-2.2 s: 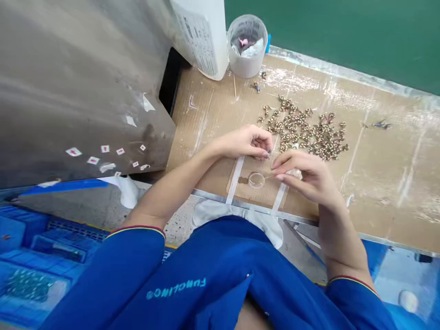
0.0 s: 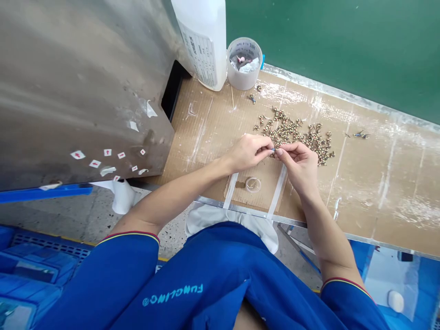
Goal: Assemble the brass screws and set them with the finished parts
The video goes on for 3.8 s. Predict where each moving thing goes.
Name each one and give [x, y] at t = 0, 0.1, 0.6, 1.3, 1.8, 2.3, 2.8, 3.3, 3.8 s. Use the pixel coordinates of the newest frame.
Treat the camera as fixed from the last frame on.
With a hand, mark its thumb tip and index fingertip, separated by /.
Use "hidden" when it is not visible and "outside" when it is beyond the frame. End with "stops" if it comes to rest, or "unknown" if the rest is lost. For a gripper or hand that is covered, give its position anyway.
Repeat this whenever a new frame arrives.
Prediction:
small silver-blue part: [273, 150] [273, 150] [272, 153] [271, 152] [271, 151] [269, 155] [270, 153] [269, 157] [267, 160]
brass screw: [276, 151] [276, 151] [276, 153] [273, 152] [274, 150] [271, 154] [272, 153] [270, 156] [269, 159]
left hand: [272, 151]/[269, 154] [272, 151]/[269, 154] [271, 152]/[267, 156] [269, 152]/[265, 157] [270, 151]/[264, 158] [267, 155]/[258, 162] [267, 155]/[259, 159] [267, 157]/[255, 161] [262, 159]/[253, 163]
right hand: [273, 150]/[278, 150] [273, 150]/[277, 150] [273, 152]/[275, 153] [270, 151]/[273, 153] [272, 150]/[275, 151] [271, 156]/[273, 160] [270, 153]/[272, 155] [267, 156]/[272, 160] [267, 160]/[271, 164]

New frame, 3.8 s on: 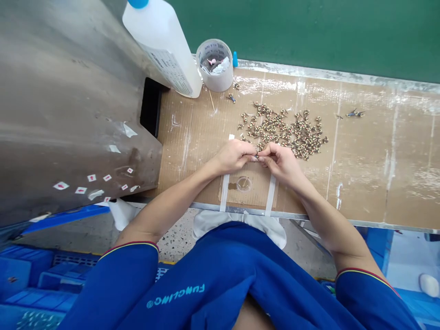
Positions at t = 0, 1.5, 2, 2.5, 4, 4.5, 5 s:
small silver-blue part: [256, 158] [357, 123] [354, 119] [351, 119] [346, 120] hidden hidden
brass screw: [258, 157] [358, 123] [355, 119] [353, 119] [348, 119] hidden hidden
small silver-blue part: hidden hidden hidden hidden hidden [241, 134] [247, 151]
right hand: [255, 158]/[260, 161] [356, 125]/[364, 121] [354, 116]/[353, 118] [349, 120]/[351, 122] [344, 122]/[346, 121] [360, 118]/[360, 118] [244, 186]/[245, 171]

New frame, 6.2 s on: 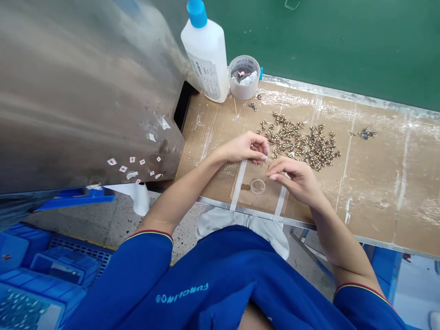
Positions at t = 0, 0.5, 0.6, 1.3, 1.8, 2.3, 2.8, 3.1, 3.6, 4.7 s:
small silver-blue part: [266, 157] [268, 160] [269, 160] [268, 161] [268, 161] [269, 154] [264, 134] [264, 137] [272, 149] [273, 151]
brass screw: hidden hidden hidden hidden hidden hidden [268, 150] [264, 154] [282, 147] [276, 152]
thin applicator stick: [267, 166] [280, 153] [279, 153] [274, 158] [273, 159] [256, 187] hidden hidden hidden hidden
left hand: [272, 165]/[265, 157] [268, 165]/[266, 161] [268, 165]/[266, 161] [266, 165]/[265, 162] [266, 165]/[264, 163] [269, 158]/[266, 155] [266, 138]/[261, 136] [266, 141]/[262, 138] [270, 152]/[271, 154] [271, 152]/[268, 154]
right hand: [267, 176]/[265, 181] [286, 148]/[284, 150] [283, 149]/[281, 150] [277, 152]/[276, 154] [276, 153]/[276, 157] [257, 191]/[255, 191] [267, 152]/[264, 151] [265, 154]/[263, 157] [280, 145]/[281, 150] [271, 152]/[274, 158]

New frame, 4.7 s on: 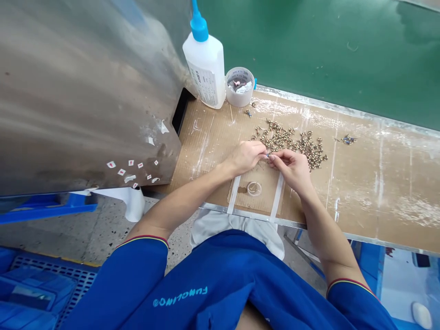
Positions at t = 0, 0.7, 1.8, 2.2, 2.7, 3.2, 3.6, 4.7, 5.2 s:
right hand: [266, 155]/[268, 161] [268, 162]/[269, 169] [275, 153]/[273, 156] [269, 155]/[271, 160] [270, 156]/[271, 162] [271, 157]/[271, 164] [272, 156]/[271, 155] [271, 157]/[274, 162] [269, 158]/[272, 163]

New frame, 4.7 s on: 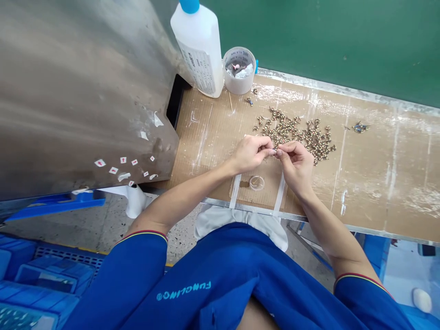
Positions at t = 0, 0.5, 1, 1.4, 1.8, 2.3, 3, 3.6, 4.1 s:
left hand: [273, 152]/[267, 157] [271, 152]/[267, 158] [279, 150]/[272, 154] [274, 151]/[267, 157] [280, 151]/[269, 157] [280, 150]/[271, 154] [275, 153]/[264, 157] [291, 147]/[272, 160] [278, 148]/[267, 158]

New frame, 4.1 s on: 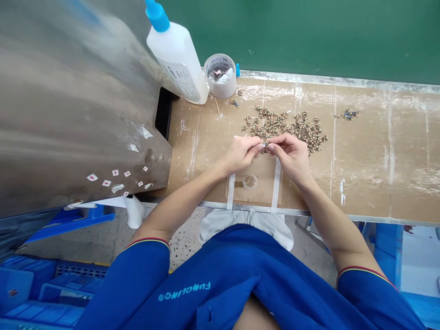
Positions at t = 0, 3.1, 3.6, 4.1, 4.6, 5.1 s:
small silver-blue part: [265, 147] [352, 119] [350, 118] hidden hidden hidden
brass screw: [267, 146] [355, 121] [352, 119] hidden hidden hidden
small silver-blue part: hidden [241, 138] [249, 137] [253, 137] [256, 137] [263, 154]
left hand: [265, 145]/[257, 156] [245, 135]/[242, 141] [249, 140]/[251, 136] [258, 136]/[250, 138] [260, 140]/[257, 139] [262, 159]/[266, 159]
right hand: [267, 145]/[267, 145] [367, 117]/[354, 121] [357, 121]/[348, 124] [306, 122]/[300, 129] [249, 179]/[249, 180] [248, 181]/[245, 186]

